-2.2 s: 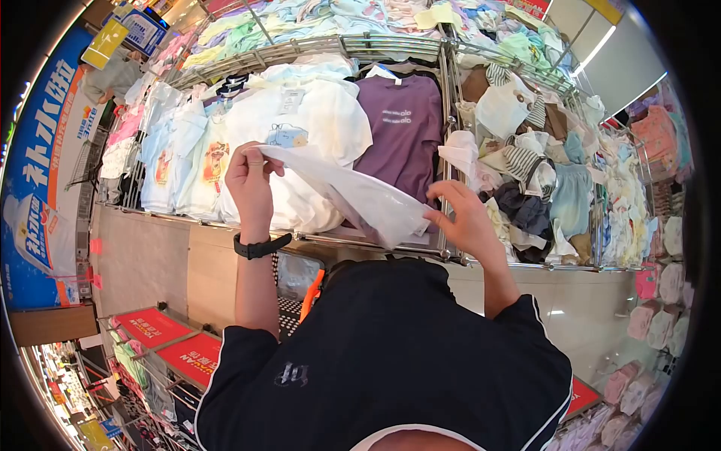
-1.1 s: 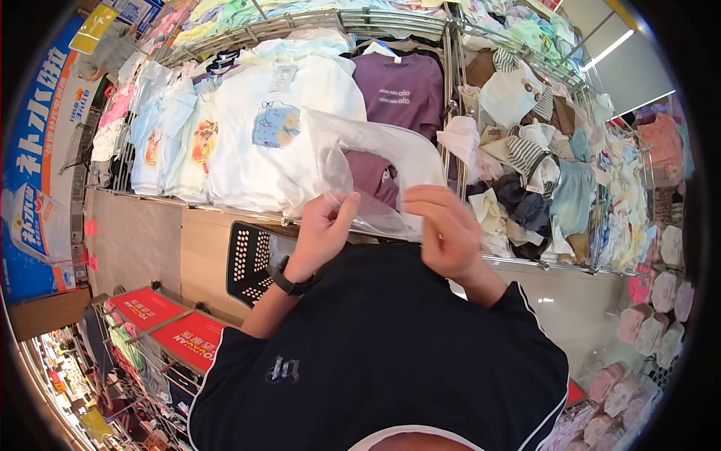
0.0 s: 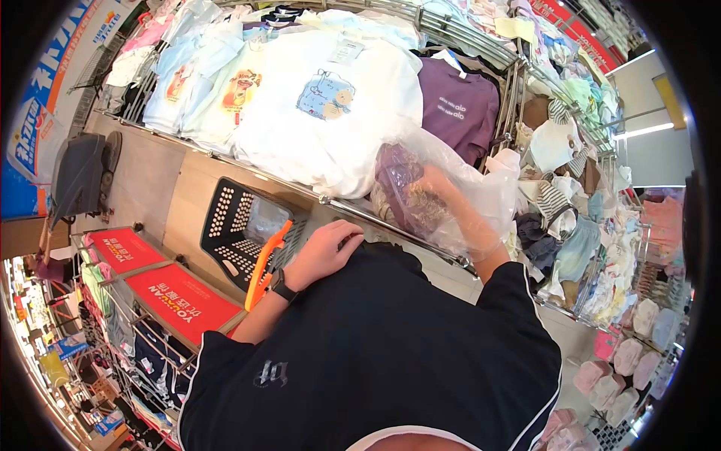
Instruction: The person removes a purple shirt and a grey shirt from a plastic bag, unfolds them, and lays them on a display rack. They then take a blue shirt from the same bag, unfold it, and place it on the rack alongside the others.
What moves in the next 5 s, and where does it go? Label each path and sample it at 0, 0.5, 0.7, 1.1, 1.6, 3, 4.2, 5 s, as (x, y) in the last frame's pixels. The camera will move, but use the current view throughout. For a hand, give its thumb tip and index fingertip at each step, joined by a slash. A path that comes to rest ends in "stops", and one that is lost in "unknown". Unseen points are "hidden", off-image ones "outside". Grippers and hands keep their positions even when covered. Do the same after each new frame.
clear plastic bag: (448, 192) (417, 186) (405, 188) (412, 135) (297, 117) stops
purple T-shirt: (406, 186) (400, 190) (394, 193) (376, 139) (450, 158) (334, 130) (322, 97) (363, 133)
grey T-shirt: (385, 205) (352, 189) (336, 182) (278, 157) (377, 135) (262, 127) (242, 97) (242, 97)
left hand: (360, 239)/(360, 233) (318, 202)/(322, 201) (319, 190)/(322, 187) (322, 128)/(328, 119) (209, 116)/(213, 118) (260, 139)/(259, 131) (299, 86)/(307, 75) (340, 113)/(351, 84)
right hand: (408, 190)/(416, 175) (396, 192)/(397, 172) (390, 199)/(395, 178) (376, 149)/(374, 132) (456, 160)/(450, 136) (329, 182)/(324, 171) (379, 166)/(394, 139) (371, 111)/(374, 84)

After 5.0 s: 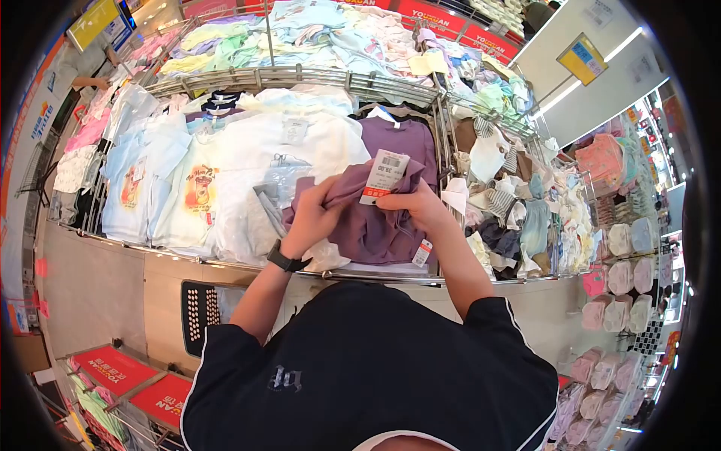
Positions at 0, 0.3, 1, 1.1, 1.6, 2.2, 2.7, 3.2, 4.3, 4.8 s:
purple T-shirt: (366, 214) (365, 211) (393, 214) (371, 226) (386, 209) (402, 182) (430, 217) (438, 211) (397, 235) (389, 241)
left hand: (346, 203)/(348, 177) (327, 182)/(338, 166) (309, 184)/(319, 181) (306, 178)/(319, 169) (379, 198)/(376, 166) (283, 197)/(298, 166) (393, 236)/(398, 224) (373, 190)/(373, 184) (387, 207)/(378, 224) (383, 219)/(385, 213)
right hand: (380, 199)/(373, 175) (401, 171)/(393, 158) (481, 219)/(469, 207) (457, 242)/(442, 234) (395, 203)/(389, 192) (517, 179)/(498, 157) (498, 199)/(479, 187) (529, 206)/(517, 189) (429, 203)/(422, 197) (409, 214)/(404, 220)

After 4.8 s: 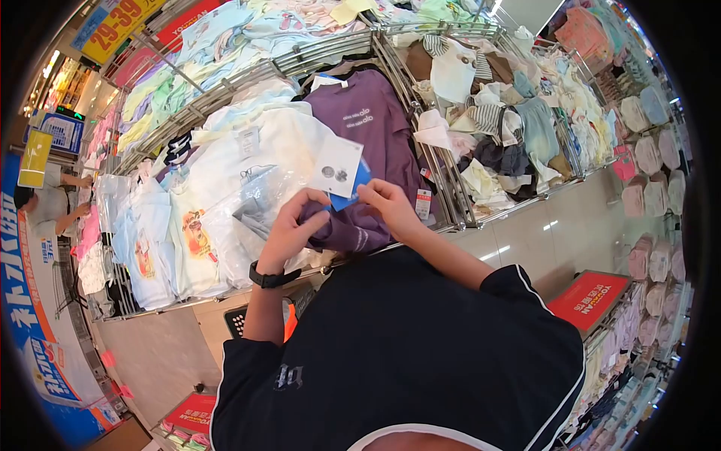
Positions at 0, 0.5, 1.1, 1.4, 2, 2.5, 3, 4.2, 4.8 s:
purple T-shirt: (351, 228) (352, 232) (329, 220) (329, 224) (331, 223) (336, 218) (338, 222) (338, 186) (371, 198)
left hand: (328, 214)/(328, 206) (326, 224)/(331, 192) (313, 191)/(311, 165) (304, 196)/(305, 157) (281, 186)/(289, 145) (281, 168)/(291, 123) (306, 171)/(306, 135) (251, 137)/(264, 113) (291, 197)/(297, 148)
right hand: (362, 190)/(362, 197) (364, 181)/(353, 172) (354, 177)/(349, 175) (339, 205)/(332, 202) (352, 190)/(352, 170) (364, 178)/(366, 160) (365, 185)/(366, 173) (375, 141)/(406, 138) (426, 164)/(445, 150)

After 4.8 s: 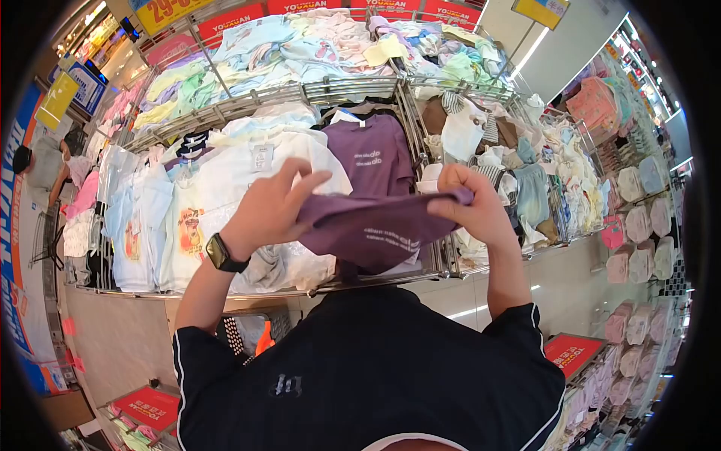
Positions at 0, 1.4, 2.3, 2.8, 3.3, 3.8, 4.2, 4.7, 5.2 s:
purple T-shirt: (377, 229) (364, 175) (363, 179) (362, 188) (360, 194) (359, 191) (363, 190) (362, 186) (359, 196)
left hand: (306, 215)/(324, 173) (328, 127)/(324, 126) (337, 226)/(335, 232) (334, 243)/(333, 242) (329, 259)/(324, 257) (328, 260)/(322, 261) (326, 247)/(328, 244) (310, 233)/(314, 232) (320, 256)/(321, 253)
right hand: (429, 209)/(447, 199) (388, 122)/(387, 117) (405, 224)/(412, 225) (406, 222)/(407, 227) (379, 209)/(375, 201) (400, 213)/(409, 195) (389, 243)/(408, 223) (415, 221)/(417, 218) (379, 241)/(373, 234)

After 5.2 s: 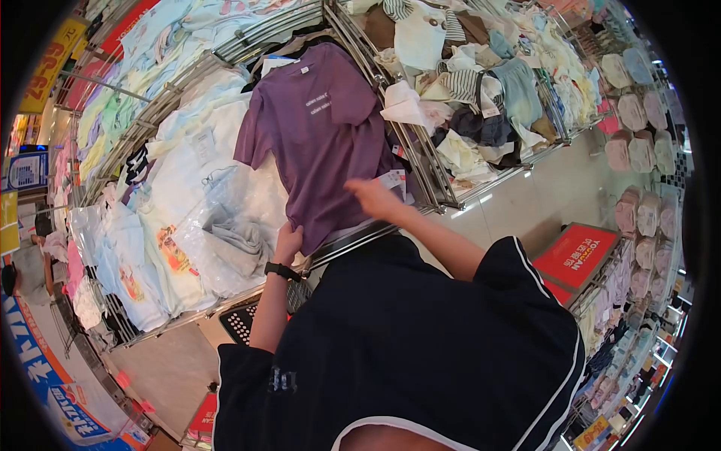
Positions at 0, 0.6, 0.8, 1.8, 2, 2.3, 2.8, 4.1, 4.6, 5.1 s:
purple T-shirt: (320, 144) (320, 144) (323, 142) (324, 145) (325, 145) (323, 141) (318, 133) (317, 130) (313, 131) (323, 137)
left hand: (301, 226)/(302, 220) (312, 231)/(311, 223) (313, 231)/(312, 225) (387, 206)/(385, 179) (395, 214)/(398, 201) (379, 214)/(381, 211) (298, 152)/(294, 141) (314, 179)/(304, 168) (317, 217)/(315, 198) (324, 220)/(318, 210)
right hand: (357, 194)/(348, 187) (382, 182)/(383, 174) (404, 174)/(407, 170) (402, 183)/(397, 178) (400, 179)/(391, 179) (400, 201)/(409, 197) (353, 104)/(354, 97) (374, 113)/(368, 107) (359, 151)/(346, 137) (402, 177)/(398, 172)

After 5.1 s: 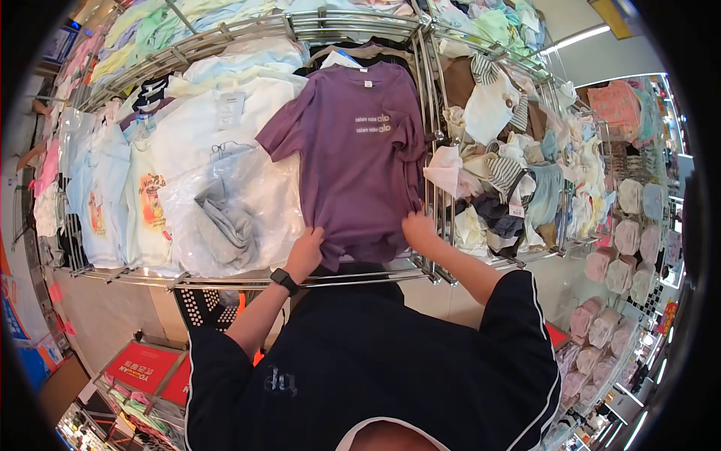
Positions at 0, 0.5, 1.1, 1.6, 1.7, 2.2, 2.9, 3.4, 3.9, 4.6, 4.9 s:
purple T-shirt: (358, 163) (358, 160) (350, 159) (344, 170) stops
grey T-shirt: (226, 224) (226, 224) (226, 224) (231, 231) (224, 242) (233, 234) (261, 267) (262, 260) (265, 264) (188, 218) (228, 243)
left hand: (324, 245)/(323, 232) (313, 216)/(308, 192) (261, 214)/(243, 200) (214, 246)/(209, 233) (206, 254)/(199, 234) (214, 284)/(219, 270) (235, 254)/(247, 247) (260, 263)/(276, 259) (211, 261)/(227, 249) (41, 270)/(45, 242) (85, 255)/(101, 231)
right hand: (411, 231)/(410, 225) (376, 223)/(374, 210) (291, 128)/(294, 102) (299, 256)/(298, 244) (286, 255)/(287, 245) (251, 230)/(240, 213) (246, 341)/(261, 327) (275, 304)/(277, 294) (290, 247)/(292, 255) (563, 135)/(550, 117) (382, 189)/(383, 175)

